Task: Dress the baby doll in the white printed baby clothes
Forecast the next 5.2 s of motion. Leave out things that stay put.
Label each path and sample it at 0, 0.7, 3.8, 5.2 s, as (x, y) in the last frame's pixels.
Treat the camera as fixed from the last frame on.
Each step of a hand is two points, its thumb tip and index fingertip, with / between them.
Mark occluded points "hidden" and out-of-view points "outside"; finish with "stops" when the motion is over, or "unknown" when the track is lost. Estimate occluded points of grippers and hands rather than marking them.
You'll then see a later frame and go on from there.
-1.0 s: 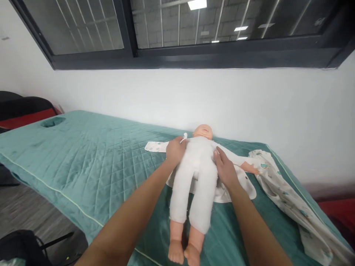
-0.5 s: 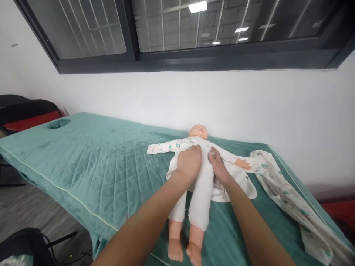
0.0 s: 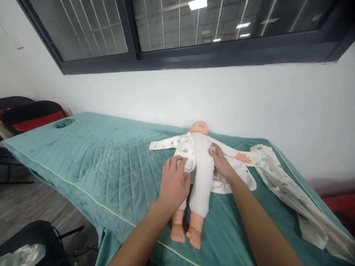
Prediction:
left hand: (187, 174)/(190, 162) (191, 143)/(190, 139) (210, 128)/(209, 135) (175, 179)/(179, 169)
right hand: (211, 148)/(213, 143) (213, 150)/(211, 147) (211, 142)/(205, 140) (215, 159)/(215, 154)

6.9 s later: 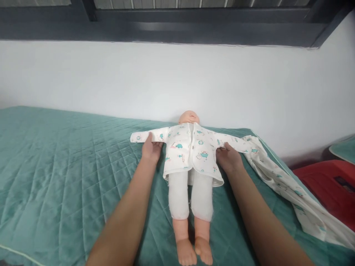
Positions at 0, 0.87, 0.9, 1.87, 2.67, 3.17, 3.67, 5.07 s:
white printed baby shirt: (191, 148) (190, 148) (190, 148) (190, 150) (193, 152) (194, 156) (191, 156) (198, 209)
white printed baby pants: (288, 188) (288, 188) (288, 188) (288, 188) (288, 188) (288, 188) (288, 188) (293, 219)
left hand: (152, 132)/(155, 131) (139, 139)/(136, 134) (139, 140)/(136, 134) (185, 179)/(187, 161) (154, 156)/(156, 160) (153, 160)/(147, 153) (161, 167)/(160, 158) (158, 172)/(159, 168)
right hand: (224, 143)/(223, 138) (241, 141)/(228, 135) (241, 141)/(228, 135) (220, 179)/(226, 164) (236, 162)/(234, 167) (233, 169)/(235, 171) (241, 176)/(244, 168) (251, 182)/(251, 182)

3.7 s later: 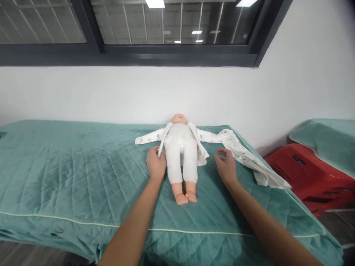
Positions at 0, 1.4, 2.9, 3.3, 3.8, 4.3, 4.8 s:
white printed baby pants: (251, 160) (252, 179) (177, 197) (185, 190) (189, 185) (179, 188) (182, 185)
left hand: (161, 155)/(159, 149) (158, 156)/(159, 153) (166, 137)/(179, 143) (178, 158)/(176, 162) (181, 173)/(191, 167) (179, 163)/(187, 158) (179, 158)/(190, 157)
right hand: (216, 154)/(219, 149) (225, 159)/(225, 159) (189, 192)/(189, 183) (200, 166)/(190, 166) (192, 142)/(188, 141) (184, 162)/(178, 158) (194, 168)/(184, 169)

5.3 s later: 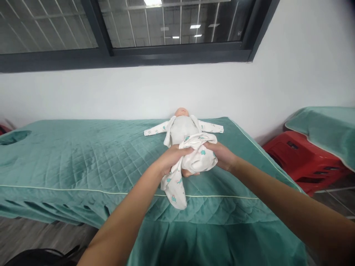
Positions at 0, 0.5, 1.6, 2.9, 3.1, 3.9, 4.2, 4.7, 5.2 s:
white printed baby pants: (189, 161) (189, 180) (185, 161) (184, 159) (185, 159) (185, 158) (186, 155) (190, 151) (198, 163)
left hand: (196, 151)/(196, 153) (196, 166)/(197, 167) (190, 137)/(187, 137) (181, 150)/(181, 144) (178, 147)/(178, 143) (181, 150)/(182, 146) (177, 138)/(180, 139) (189, 139)/(187, 138) (193, 156)/(191, 150)
right hand: (200, 144)/(194, 144) (198, 167)/(196, 164) (200, 143)/(201, 142) (182, 137)/(183, 138) (181, 139)/(180, 140) (178, 138)/(179, 139) (183, 145)/(177, 146) (184, 139)/(177, 136) (185, 153)/(184, 151)

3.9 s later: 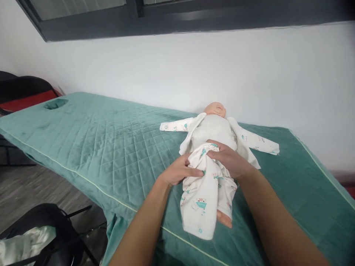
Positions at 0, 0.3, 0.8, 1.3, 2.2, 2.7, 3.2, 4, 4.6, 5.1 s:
white printed baby pants: (206, 186) (208, 184) (218, 182) (228, 212) (212, 208) (206, 185) (209, 186) (210, 180) stops
left hand: (204, 176)/(205, 165) (203, 156)/(206, 155) (223, 166)/(219, 158) (231, 221)/(224, 192) (203, 214)/(200, 204) (185, 162)/(187, 160) (188, 167)/(191, 165) (188, 146)/(184, 143) (171, 134)/(174, 137) (182, 141)/(182, 144)
right hand: (204, 154)/(203, 153) (209, 171)/(198, 165) (213, 161)/(203, 150) (208, 181)/(208, 177) (207, 184)/(213, 182) (214, 171)/(207, 170) (228, 161)/(224, 163) (252, 140)/(254, 141) (245, 146)/(248, 144) (251, 147)/(252, 147)

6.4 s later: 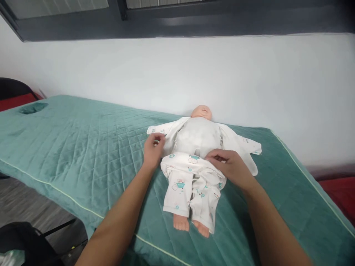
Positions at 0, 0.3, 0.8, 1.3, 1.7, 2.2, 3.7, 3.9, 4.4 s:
white printed baby pants: (192, 185) (191, 193) (192, 184) (193, 178) (193, 178) (195, 177) (200, 174) (204, 173) (200, 176)
left hand: (164, 140)/(164, 139) (182, 169)/(185, 164) (181, 151)/(178, 154) (179, 146)/(175, 149) (176, 155)/(178, 153) (180, 149)/(184, 151) (185, 152)/(189, 154) unknown
right hand: (205, 160)/(207, 165) (199, 179)/(208, 182) (210, 157)/(213, 160) (217, 150)/(220, 152) (216, 161)/(218, 157) (210, 155)/(207, 145) (210, 154)/(209, 145) (212, 154)/(210, 148) (221, 151)/(218, 149)

